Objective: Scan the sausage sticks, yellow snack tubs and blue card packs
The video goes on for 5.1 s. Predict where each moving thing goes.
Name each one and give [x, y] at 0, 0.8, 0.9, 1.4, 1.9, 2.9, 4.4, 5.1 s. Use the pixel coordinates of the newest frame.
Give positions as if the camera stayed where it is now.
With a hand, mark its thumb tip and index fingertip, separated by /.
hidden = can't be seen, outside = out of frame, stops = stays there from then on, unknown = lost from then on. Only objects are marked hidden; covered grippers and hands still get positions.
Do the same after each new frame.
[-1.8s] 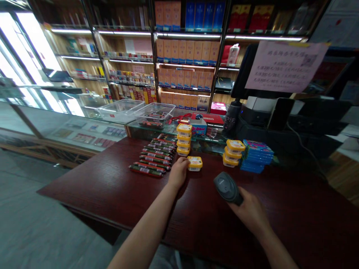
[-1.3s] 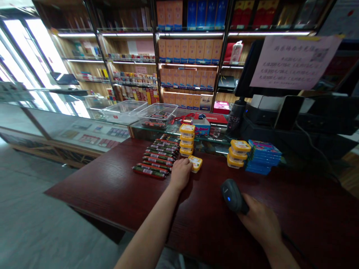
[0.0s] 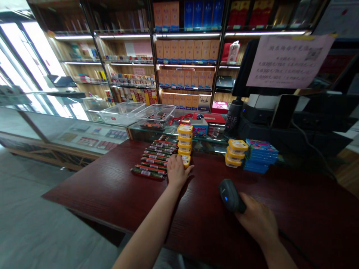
yellow snack tub: [238, 146] [238, 143] [236, 143] [208, 165] [205, 165] [191, 152] [182, 155] [182, 155]
yellow snack tub: [235, 155] [235, 155] [235, 155] [235, 155] [235, 155] [235, 155] [235, 151] [209, 165]
left hand: [192, 165]/[183, 158] [231, 148]/[234, 147] [228, 148]/[231, 147] [200, 168]/[203, 166] [199, 170]/[200, 169] [184, 156]/[187, 155] [229, 156]/[232, 154] [203, 168]/[204, 167]
right hand: [239, 205]/[235, 199] [240, 203]/[236, 198] [240, 203]/[236, 199] [236, 205]/[232, 197] [234, 210]/[230, 199] [241, 205]/[239, 199] [245, 205]/[242, 203] [243, 205]/[240, 200]

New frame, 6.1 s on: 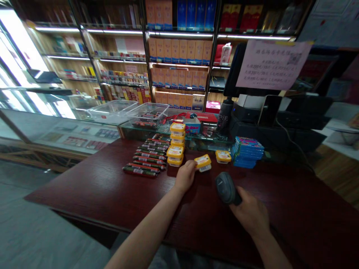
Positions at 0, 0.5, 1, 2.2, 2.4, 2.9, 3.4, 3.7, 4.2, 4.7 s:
yellow snack tub: [203, 163] [179, 141] [176, 146] stops
yellow snack tub: [223, 157] [223, 157] [223, 157] [220, 158] [209, 162] [201, 163] [200, 163] [201, 165] [191, 139] [174, 138]
left hand: [196, 168]/[199, 166] [172, 147]/[175, 144] [164, 151]/[171, 148] [215, 162]/[219, 158] [203, 164]/[207, 160] [194, 167]/[196, 163] [194, 168]/[196, 163] [194, 169]/[197, 164] [181, 146]/[186, 142] [169, 144]/[171, 138]
right hand: [232, 199]/[232, 193] [234, 200]/[231, 194] [233, 200]/[231, 196] [236, 199]/[234, 197] [236, 199]/[234, 197] [225, 203]/[225, 195] [226, 203]/[223, 193] [233, 199]/[234, 194] stops

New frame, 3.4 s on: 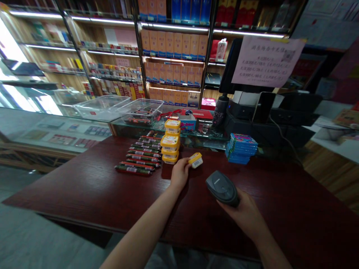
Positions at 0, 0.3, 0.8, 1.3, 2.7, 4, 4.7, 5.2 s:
dark gray barcode scanner: [223, 188] [223, 185] [223, 188] [223, 189] [235, 188] [242, 182] [240, 181] [240, 184]
yellow snack tub: [195, 160] [196, 162] [186, 136] [169, 135] [169, 131] stops
blue card pack: [244, 139] [244, 139] [244, 139] [244, 139] [244, 135] [208, 153] [208, 154] [195, 159]
left hand: [189, 165]/[191, 160] [190, 166]/[193, 161] [176, 143]/[180, 139] [163, 141]/[165, 135] [239, 146]/[243, 142] [211, 160]/[205, 155] [209, 158]/[204, 156] [200, 164]/[199, 163]
right hand: [221, 199]/[219, 189] [228, 194]/[228, 190] [229, 196]/[229, 192] [229, 196]/[227, 192] [245, 198]/[240, 189] [242, 191]/[240, 184] [237, 188]/[236, 182] [246, 193]/[245, 188]

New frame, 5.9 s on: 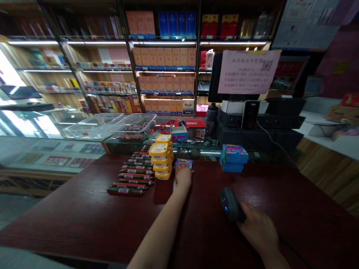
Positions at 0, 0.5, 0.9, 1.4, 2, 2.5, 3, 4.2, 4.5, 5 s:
dark gray barcode scanner: [232, 205] [231, 202] [230, 202] [231, 201] [232, 200] [230, 196] [231, 196] [233, 206] stops
blue card pack: [235, 150] [235, 150] [237, 149] [235, 150] [195, 164] [196, 166] [197, 165] [186, 165] stops
left hand: [193, 172]/[187, 166] [206, 167]/[206, 159] [237, 156]/[243, 150] [229, 156]/[230, 157] [198, 170]/[192, 167] [198, 171]/[192, 167] [198, 171]/[193, 167] [195, 171]/[188, 168] [193, 168]/[187, 164] [193, 170]/[187, 164]
right hand: [240, 214]/[236, 206] [241, 212]/[237, 208] [240, 212]/[235, 204] [242, 213]/[236, 205] [239, 210]/[236, 206] [226, 205]/[225, 197] [230, 206]/[229, 196] [240, 214]/[236, 206] stops

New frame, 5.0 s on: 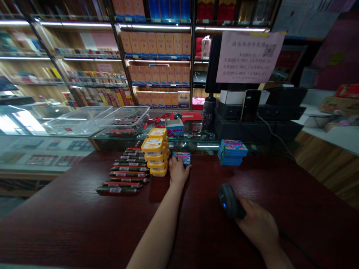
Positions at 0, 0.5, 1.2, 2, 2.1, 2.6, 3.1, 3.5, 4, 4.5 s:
dark gray barcode scanner: [231, 202] [230, 202] [229, 198] [229, 198] [230, 198] [232, 193] [233, 192] [233, 190] [232, 195] [233, 198]
blue card pack: [234, 146] [234, 146] [234, 146] [213, 138] [203, 145] [194, 158] [195, 159] [195, 159] [189, 150] [183, 155]
left hand: [190, 166]/[183, 160] [190, 165]/[184, 159] [224, 162]/[229, 155] [210, 146]/[209, 146] [203, 150]/[199, 150] [195, 164]/[190, 161] [195, 164]/[191, 161] [197, 166]/[191, 161] [186, 158]/[187, 157] [184, 163]/[186, 161]
right hand: [239, 210]/[235, 202] [240, 210]/[235, 203] [238, 207]/[234, 201] [240, 207]/[236, 203] [240, 207]/[236, 203] [230, 204]/[229, 192] [229, 201]/[227, 191] [235, 201]/[235, 193] [241, 205]/[238, 196] [240, 206]/[238, 197]

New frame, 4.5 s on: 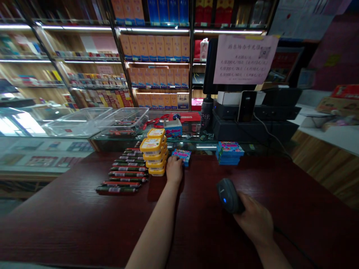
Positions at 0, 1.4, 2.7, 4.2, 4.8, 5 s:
blue card pack: [231, 148] [231, 146] [195, 160] [184, 150] [180, 153] [180, 154]
left hand: [182, 162]/[184, 161] [230, 157]/[232, 153] [200, 168]/[193, 162] [182, 157]/[186, 157] [182, 160]/[182, 162] [181, 160]/[182, 161]

